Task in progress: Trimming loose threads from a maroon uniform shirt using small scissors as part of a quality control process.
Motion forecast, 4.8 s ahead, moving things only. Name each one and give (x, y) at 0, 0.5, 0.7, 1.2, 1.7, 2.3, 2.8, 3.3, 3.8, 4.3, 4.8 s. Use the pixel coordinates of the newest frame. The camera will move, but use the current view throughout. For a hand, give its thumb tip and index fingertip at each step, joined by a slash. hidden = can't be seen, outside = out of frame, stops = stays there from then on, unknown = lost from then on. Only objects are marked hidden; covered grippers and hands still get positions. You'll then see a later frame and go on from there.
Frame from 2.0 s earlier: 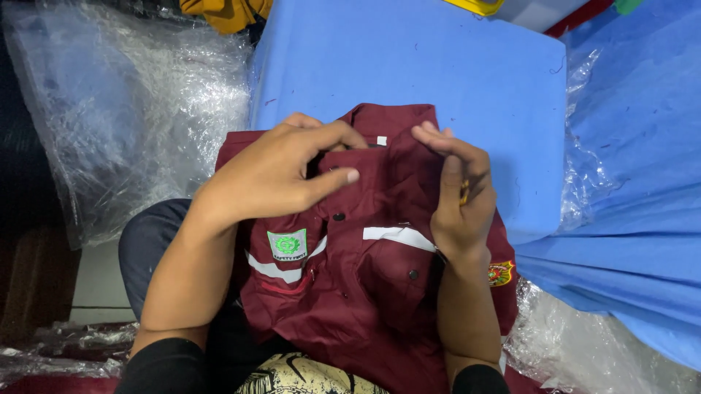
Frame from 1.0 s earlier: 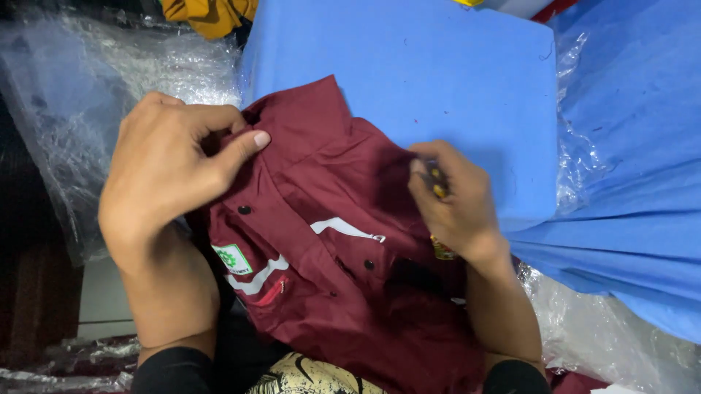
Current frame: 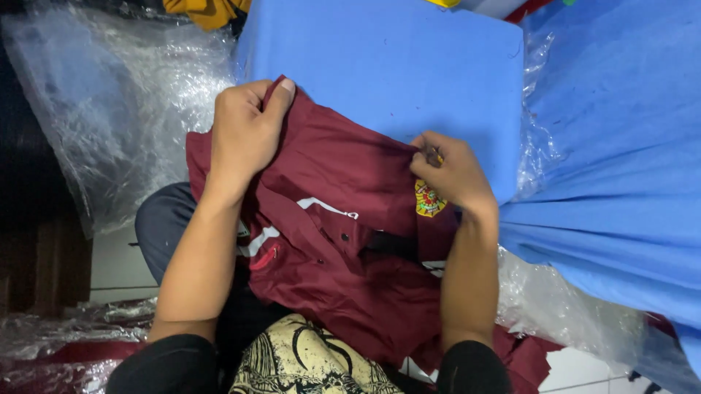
maroon uniform shirt: (334, 235) (330, 240) (327, 244) (328, 248) (320, 235) (332, 236) (315, 221) (321, 220) (320, 216) (291, 207) (297, 209)
small yellow thread scissors: (434, 156) (432, 153) (429, 155) (437, 160) (422, 204) (554, 193) (514, 145) (503, 148) (482, 179) (541, 161) (528, 140)
left hand: (282, 87)/(275, 126) (278, 89)/(249, 126) (283, 88)/(254, 126) (281, 106)/(255, 133) (271, 89)/(238, 127) (140, 43)/(143, 112) (177, 52)/(169, 89) (379, 98)/(378, 85) (301, 82)/(293, 92) (148, 38)/(147, 49) (413, 89)/(417, 70)
right hand: (415, 161)/(413, 156) (422, 155)/(419, 162) (417, 145)/(433, 169) (412, 164)/(416, 162) (403, 208)/(426, 184) (519, 167)/(520, 167) (490, 135)/(515, 158) (476, 137)/(485, 147) (452, 185)/(464, 185) (497, 147)/(506, 155) (488, 126)/(496, 134)

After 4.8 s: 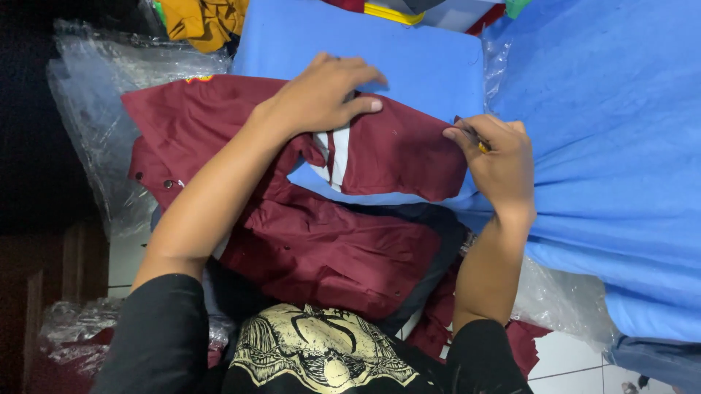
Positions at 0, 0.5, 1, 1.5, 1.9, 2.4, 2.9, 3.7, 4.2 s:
maroon uniform shirt: (287, 208) (272, 200) (258, 199) stops
small yellow thread scissors: (479, 142) (494, 99) (371, 112) (350, 115) (358, 156) (344, 188) (374, 204) (337, 208) (319, 203)
left hand: (380, 104)/(384, 87) (302, 93)/(294, 81) (311, 136)/(312, 108) (309, 185)/(315, 107) (311, 189)/(316, 106) (313, 143)/(317, 105) stops
right hand: (445, 132)/(453, 138) (469, 94)/(491, 96) (347, 119)/(343, 101) (344, 114)/(341, 110) (338, 154)/(340, 151) (315, 185)/(320, 183) (344, 198)/(337, 189) (312, 197)/(312, 195) (297, 190)/(302, 196)

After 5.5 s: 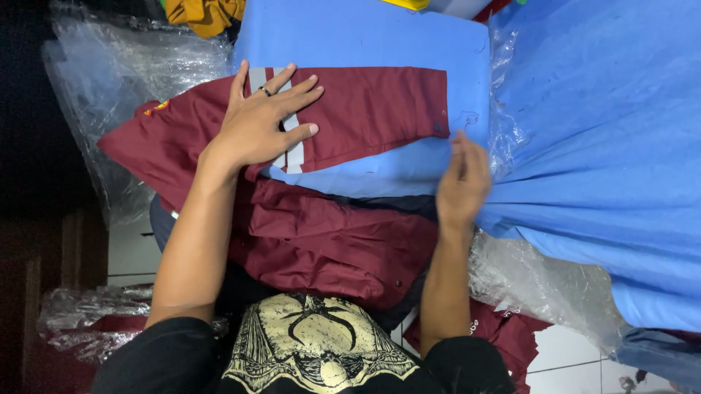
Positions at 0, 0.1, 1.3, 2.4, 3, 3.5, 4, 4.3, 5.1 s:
small yellow thread scissors: (461, 171) (460, 171) (493, 155) (477, 124) (471, 149) (389, 193) (492, 164) (479, 157) (463, 131)
right hand: (459, 147)/(458, 131) (448, 148)/(450, 135) (495, 131)/(494, 112) (447, 114)/(457, 106) (461, 123)/(460, 121) (379, 173)/(373, 173) (490, 138)/(493, 130) (481, 134)/(471, 114) (487, 63)/(477, 51)

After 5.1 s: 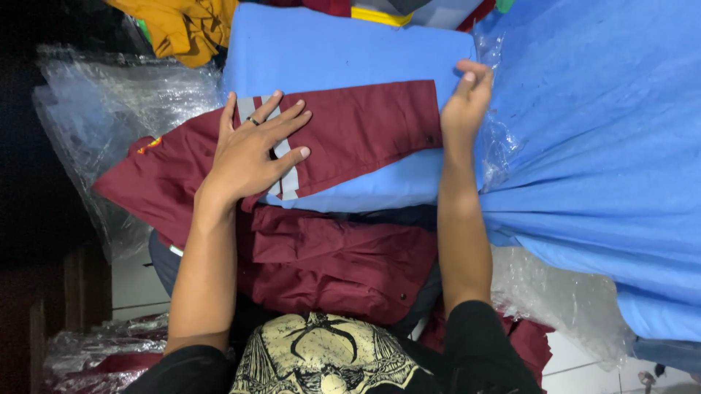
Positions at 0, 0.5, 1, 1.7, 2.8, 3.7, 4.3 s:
maroon uniform shirt: (265, 217) (270, 217) (271, 224) (277, 222) (277, 208) (272, 200) (274, 211)
small yellow thread scissors: (454, 144) (446, 130) (440, 131) (399, 160) (422, 133) (420, 141) (420, 158)
left hand: (307, 149)/(310, 116) (310, 152)/(310, 120) (276, 192)/(299, 149) (156, 198)/(182, 153) (318, 111)/(333, 106) (311, 119)/(319, 130) (300, 122)/(316, 122)
right hand: (472, 76)/(461, 65) (428, 116)/(445, 126) (416, 122)/(444, 121) (378, 155)/(377, 137) (404, 117)/(398, 123) (403, 123)/(398, 125) (404, 126)/(408, 124)

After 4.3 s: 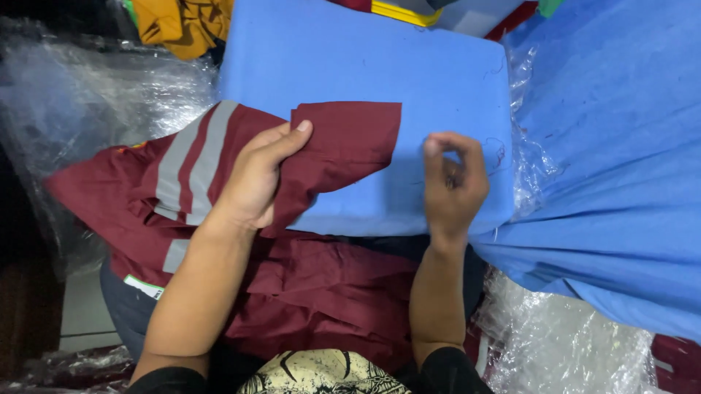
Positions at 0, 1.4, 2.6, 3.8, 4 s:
small yellow thread scissors: (452, 177) (443, 181) (382, 190) (427, 182) (421, 188)
left hand: (310, 124)/(329, 126) (316, 129)/(338, 126) (334, 176)/(328, 119) (343, 169)/(343, 157) (332, 162)/(332, 157)
right hand: (434, 138)/(439, 136) (394, 145)/(397, 140) (358, 165)/(354, 160) (405, 167)/(418, 129) (393, 164)/(393, 130)

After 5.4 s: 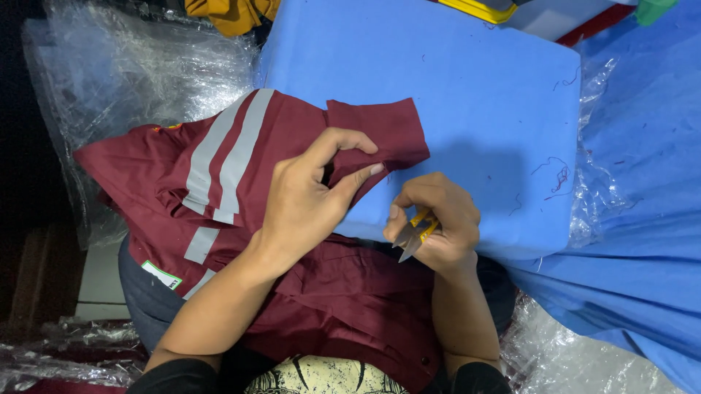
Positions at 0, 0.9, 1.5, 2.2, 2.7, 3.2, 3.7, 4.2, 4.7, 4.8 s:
maroon uniform shirt: (279, 241) (280, 242) (280, 244) (278, 244) (273, 247) (275, 246) (269, 246) (268, 244) (269, 256) (269, 258)
small yellow thread scissors: (417, 231) (425, 220) (418, 225) (412, 219) (455, 186) (415, 184) (459, 205) (436, 193) (425, 201) (443, 199)
left hand: (378, 167)/(369, 150) (390, 178)/(385, 161) (385, 176)/(390, 175) (373, 179)/(373, 184) (364, 173)/(366, 176) (375, 189)/(383, 184) (370, 203)/(375, 202) (384, 214)/(387, 214) (368, 185)/(369, 188) (366, 180)/(365, 184)
right hand: (394, 198)/(403, 205) (397, 185)/(404, 188) (394, 188)/(401, 192) (383, 188)/(389, 184) (458, 194)/(444, 169) (413, 188)/(411, 162) (443, 203)/(453, 179) (408, 184)/(412, 201) (400, 194)/(418, 172) (429, 193)/(436, 168)

